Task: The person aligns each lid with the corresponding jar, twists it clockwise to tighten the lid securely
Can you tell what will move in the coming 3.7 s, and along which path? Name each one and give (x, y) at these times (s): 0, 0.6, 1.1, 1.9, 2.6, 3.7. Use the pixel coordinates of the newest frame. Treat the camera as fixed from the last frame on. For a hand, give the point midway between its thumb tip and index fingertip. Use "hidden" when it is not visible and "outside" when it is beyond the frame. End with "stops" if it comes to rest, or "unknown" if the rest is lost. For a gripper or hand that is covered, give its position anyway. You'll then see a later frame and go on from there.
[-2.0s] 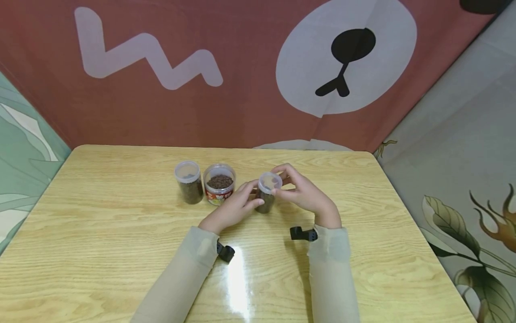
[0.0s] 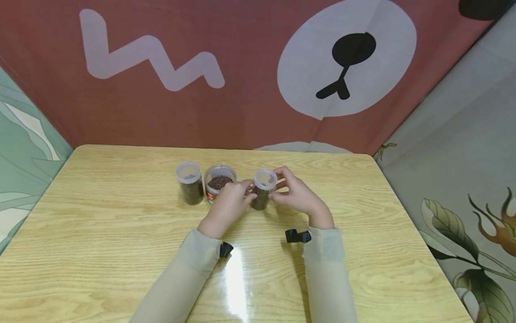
clear plastic jar with dark contents: (262, 195) (259, 192) (256, 192) (251, 189) (249, 188) (247, 187)
translucent round jar lid: (266, 178) (262, 176) (259, 175) (254, 173) stops
left hand: (258, 192) (254, 182) (250, 178) (248, 178) (245, 177) (243, 172)
right hand: (272, 186) (269, 183) (265, 182) (261, 181) stops

